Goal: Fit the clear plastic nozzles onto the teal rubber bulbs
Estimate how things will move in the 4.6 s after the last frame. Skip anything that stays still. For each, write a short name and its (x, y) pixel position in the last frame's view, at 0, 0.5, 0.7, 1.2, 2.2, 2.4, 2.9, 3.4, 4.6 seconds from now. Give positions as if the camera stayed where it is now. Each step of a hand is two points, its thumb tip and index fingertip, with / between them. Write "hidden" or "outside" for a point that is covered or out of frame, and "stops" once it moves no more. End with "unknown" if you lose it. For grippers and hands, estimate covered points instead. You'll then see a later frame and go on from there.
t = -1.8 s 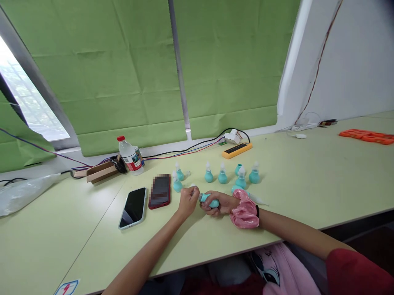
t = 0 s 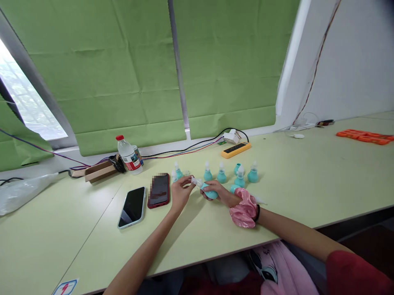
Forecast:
left hand: (196, 182)/(195, 177) (190, 178)/(191, 177) (191, 179)/(192, 177) (192, 179)/(191, 182) (193, 181)/(193, 183) (193, 180)/(194, 179) (192, 179)/(197, 177) (197, 199)/(203, 188) (196, 193)/(194, 179)

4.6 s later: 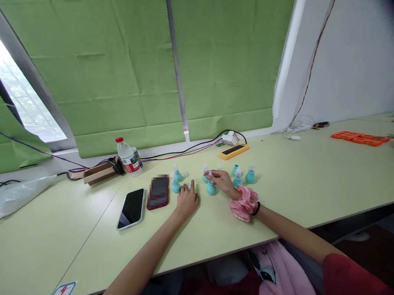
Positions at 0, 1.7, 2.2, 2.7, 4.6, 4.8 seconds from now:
clear plastic nozzle: (185, 175) hidden hidden hidden (198, 185) (198, 185)
left hand: (195, 194)/(193, 180) (188, 191)/(192, 190) (190, 194)/(192, 194) (188, 194)/(192, 192) (194, 185)/(195, 183) (195, 185)/(196, 184)
right hand: (207, 176)/(205, 175) (198, 173)/(195, 179) (183, 177)/(184, 174) (187, 177)/(185, 177) (198, 181)/(196, 183) (197, 182)/(193, 183)

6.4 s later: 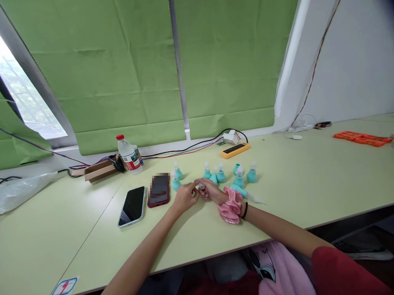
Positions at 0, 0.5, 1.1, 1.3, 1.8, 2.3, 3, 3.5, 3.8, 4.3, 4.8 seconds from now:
right hand: (197, 178)/(198, 185) (198, 178)/(198, 190) (196, 180)/(193, 190) (196, 180)/(191, 185) (195, 182)/(193, 188) (194, 181)/(194, 189) (195, 180)/(196, 189) (195, 184)/(192, 183) (200, 186)/(196, 185) (194, 185)/(191, 183) (197, 182)/(197, 190)

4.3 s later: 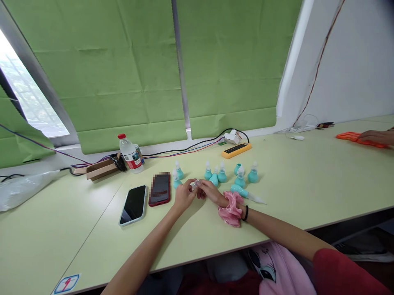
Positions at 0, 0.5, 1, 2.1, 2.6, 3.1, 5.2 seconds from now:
teal rubber bulb: (237, 169) (237, 169) (237, 169) (237, 169) (237, 169) (234, 154) (206, 188)
right hand: (195, 184)/(192, 183) (198, 182)/(198, 189) (198, 181)/(197, 189) (212, 162)/(209, 158) unknown

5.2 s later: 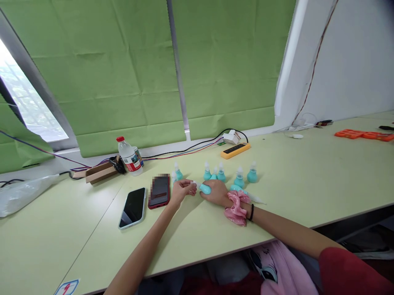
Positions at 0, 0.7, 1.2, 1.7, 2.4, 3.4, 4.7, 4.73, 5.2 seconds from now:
teal rubber bulb: (206, 189) (207, 188) (207, 190) (209, 191) (212, 193) (203, 195) (185, 188) (183, 186) hidden
clear plastic nozzle: (195, 187) (197, 187) (198, 189) (198, 190) (200, 190) (194, 187) (185, 179) (182, 178) (190, 184)
teal rubber bulb with clear nozzle: (239, 190) (239, 190) (239, 190) (239, 190) (239, 190) (239, 190) (222, 179) (221, 178) (194, 167)
left hand: (196, 184)/(196, 184) (199, 187)/(198, 188) (198, 190)/(201, 187) (199, 192)/(202, 189) (201, 193)/(204, 190) (197, 189)/(197, 186) (190, 179)/(189, 185) (188, 178)/(186, 184) (192, 193)/(198, 189)
right hand: (201, 193)/(202, 194) (211, 197)/(212, 199) (218, 201)/(221, 204) unknown

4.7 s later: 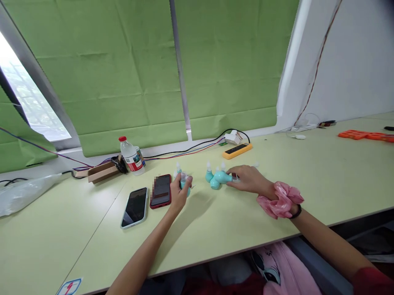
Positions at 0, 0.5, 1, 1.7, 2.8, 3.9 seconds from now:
teal rubber bulb: (185, 186) hidden hidden (194, 191) (197, 193) (198, 195)
clear plastic nozzle: (184, 178) (192, 184) (199, 189) (200, 188) (203, 188) (203, 190)
teal rubber bulb with clear nozzle: (223, 178) (197, 167) (195, 171) (193, 175) stops
left hand: (190, 178)/(189, 184) (194, 193)/(200, 189) (194, 194)/(196, 190) (198, 194)/(201, 192) (200, 195)/(200, 190) (206, 194)/(204, 189)
right hand: (229, 181)/(228, 177) (197, 167)/(199, 164) unknown

